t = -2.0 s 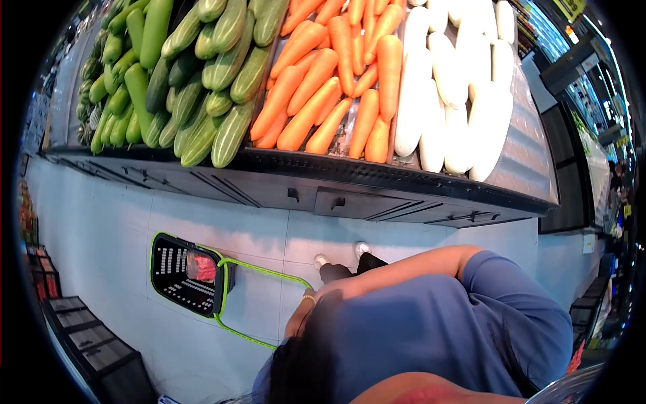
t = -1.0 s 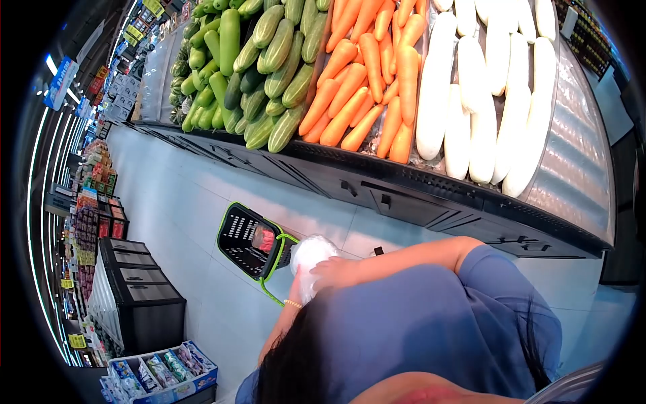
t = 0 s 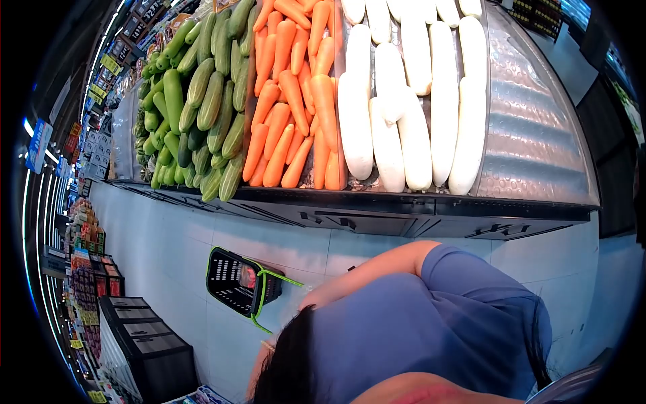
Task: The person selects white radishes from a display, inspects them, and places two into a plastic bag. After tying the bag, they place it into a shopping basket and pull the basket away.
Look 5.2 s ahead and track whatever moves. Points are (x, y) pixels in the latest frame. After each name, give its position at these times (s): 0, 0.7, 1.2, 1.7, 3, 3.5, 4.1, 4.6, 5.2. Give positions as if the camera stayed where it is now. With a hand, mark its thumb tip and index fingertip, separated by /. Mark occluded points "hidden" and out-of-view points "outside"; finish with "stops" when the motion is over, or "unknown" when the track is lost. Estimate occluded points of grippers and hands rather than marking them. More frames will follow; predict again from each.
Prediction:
clear plastic bag: (279, 307) (277, 302) (318, 253) (337, 279) (234, 147) (306, 151) (306, 146) (304, 154) (308, 140)
white radish: (390, 81) (390, 81) (390, 81) (390, 81) (390, 81) (386, 78) (387, 55) (388, 34) (388, 92)
left hand: (293, 300)/(305, 301) (247, 324)/(247, 326) (323, 252)/(324, 248) (293, 272)/(304, 278) (239, 148)/(224, 157) (308, 162)/(311, 150) (304, 157)/(299, 148) (316, 166)/(315, 165) (289, 136)/(291, 133)
right hand: (312, 315)/(304, 312) (295, 285)/(287, 286) (309, 357)/(303, 362) (377, 277)/(361, 257) (381, 123)/(392, 93) (377, 108)/(381, 81) unknown

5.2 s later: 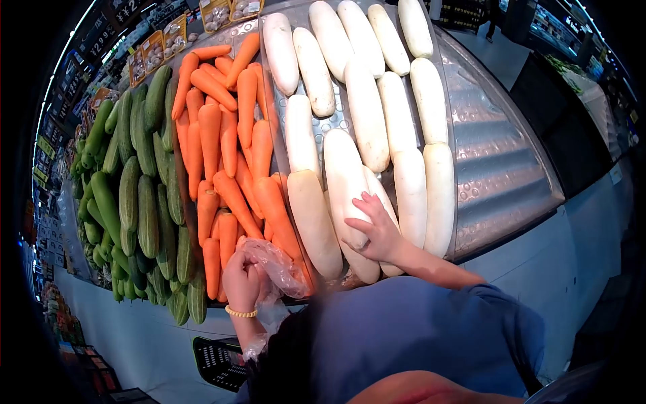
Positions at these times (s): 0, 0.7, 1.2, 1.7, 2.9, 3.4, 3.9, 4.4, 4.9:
white radish: (415, 27) (415, 27) (399, 19) (410, 37) (309, 268) (295, 262) (283, 256) (288, 257) (255, 281)
left hand: (248, 265)/(250, 261) (243, 277)/(245, 276) (249, 277)/(251, 273) (267, 244)/(243, 226) (243, 237)/(266, 160) (195, 232)/(228, 190) (268, 275)/(241, 185) (206, 220)/(235, 183) (174, 309)/(174, 223)
right hand: (354, 239)/(346, 220) (413, 40)/(416, 22) (410, 49)/(407, 18) (469, 33)/(444, 13) (380, 223)/(319, 255) (365, 283)/(354, 248) (381, 302)/(327, 253) (314, 294)/(302, 224) (352, 306)/(311, 242)

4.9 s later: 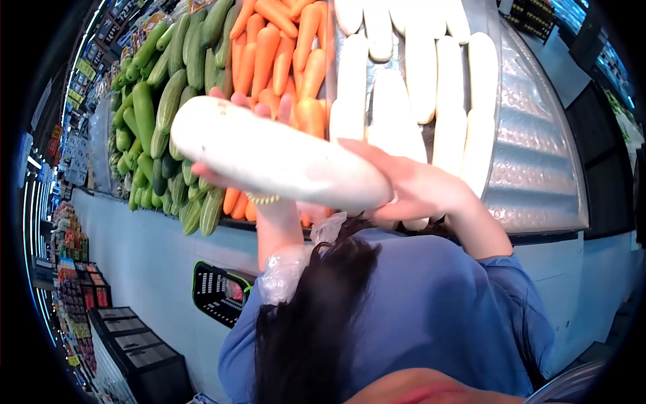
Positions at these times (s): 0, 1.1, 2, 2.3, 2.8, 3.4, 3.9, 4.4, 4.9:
white radish: (281, 154) outside (473, 2) stops
white radish: (427, 2) (427, 2) (427, 2) (427, 2) outside (420, 8) (333, 180) (384, 219) (472, 253)
left hand: (187, 176)/(219, 91) (240, 174)/(237, 169) (238, 177)/(237, 175) (240, 195)/(238, 182) (234, 191)/(235, 177) (299, 148)/(242, 114) (316, 187)/(355, 157) (345, 206)/(394, 168) (501, 310)/(467, 220)
right hand: (369, 221)/(346, 142) (466, 3)/outside (437, 40)/(422, 8) (434, 31)/(423, 7) outside outside (389, 222)/(422, 171) (419, 313)/(443, 261) (502, 279)/(499, 231)

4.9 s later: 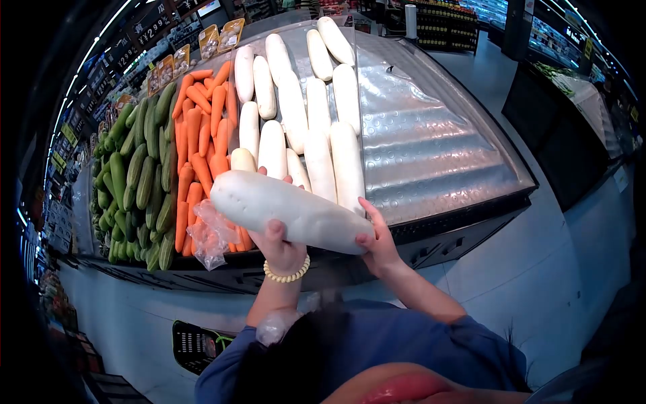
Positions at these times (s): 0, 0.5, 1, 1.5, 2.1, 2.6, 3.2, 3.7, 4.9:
white radish: (293, 212) (352, 186) (215, 186) (211, 161) (368, 105) (403, 108) (395, 58) (354, 71) (304, 111)
left hand: (270, 222)/(256, 179) (256, 197)/(304, 166) (165, 197)/(180, 171) (160, 183)/(181, 140) (268, 122)/(299, 112) (401, 180)/(377, 98) (283, 112)/(312, 92) (273, 119)/(279, 97) (260, 122)/(280, 113)
right hand: (356, 239)/(358, 205) (464, 169)/(446, 136) (349, 175)/(324, 149) (357, 147)/(335, 138) (437, 107)/(421, 100) (422, 101)/(404, 95) (423, 104)/(429, 71) (424, 119)/(408, 89) (341, 142)/(334, 115)

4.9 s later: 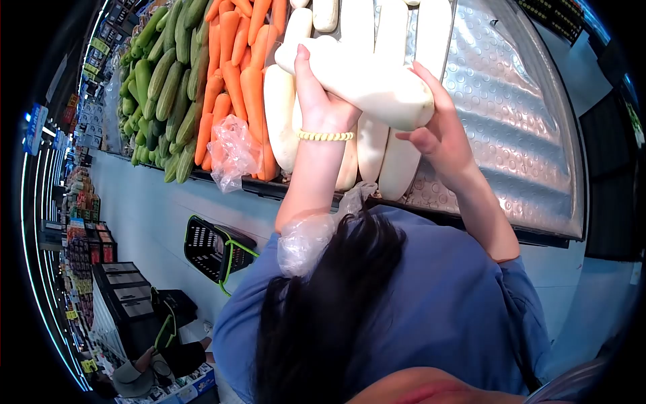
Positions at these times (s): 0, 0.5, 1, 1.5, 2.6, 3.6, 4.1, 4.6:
clear plastic bag: (233, 153) (233, 153) (233, 153) (233, 153) (252, 146) (245, 142) (302, 139) (322, 182)
white radish: (358, 83) (454, 107) (512, 190) (483, 192) (264, 125) (264, 125) (456, 194) (444, 227)
left hand: (298, 48)/(334, 38) (381, 76)/(384, 41) (469, 207)/(471, 171) (446, 207)/(449, 186) (215, 128)/(211, 126) (184, 144)/(189, 131) (255, 135)/(254, 118) (281, 196)/(262, 175)
right hand: (414, 135)/(414, 70) (511, 118)/(479, 115) (551, 180)/(539, 184) (514, 180)/(510, 189) (223, 144)/(224, 139) (329, 121)/(330, 113) (478, 216)/(476, 182) (469, 242)/(466, 199)

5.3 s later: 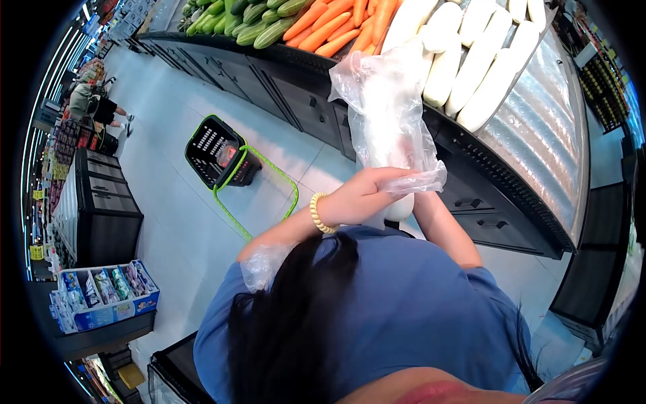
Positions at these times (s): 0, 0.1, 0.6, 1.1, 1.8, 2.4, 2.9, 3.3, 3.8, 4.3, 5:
clear plastic bag: (389, 121) (376, 134) (344, 210) (354, 192) (559, 140) (572, 113) (524, 126) (540, 121) stops
white radish: (441, 27) (441, 27) (441, 27) (441, 27) (441, 27) (441, 27) (441, 27) (441, 27) outside outside outside
white radish: (390, 146) (372, 155) (367, 235) (353, 208) (559, 147) (571, 118) (525, 146) (527, 125) stops
left hand: (404, 190)/(423, 177) (385, 208)/(406, 197) (331, 208)/(350, 192) (306, 160)/(321, 168) (553, 92)/(550, 114) (574, 83)/(571, 101) (507, 53)/(504, 47) (427, 53)/(441, 22) outside outside outside
right hand: (393, 136)/(378, 122) (372, 147)/(365, 125) (339, 230)/(329, 207) (376, 240)/(372, 201) (608, 163)/(602, 155) (595, 101)/(589, 98) (555, 90)/(550, 92) (531, 60)/(532, 44) (472, 35)/(469, 27) (558, 119)/(578, 139) (476, 21)/(495, 21)

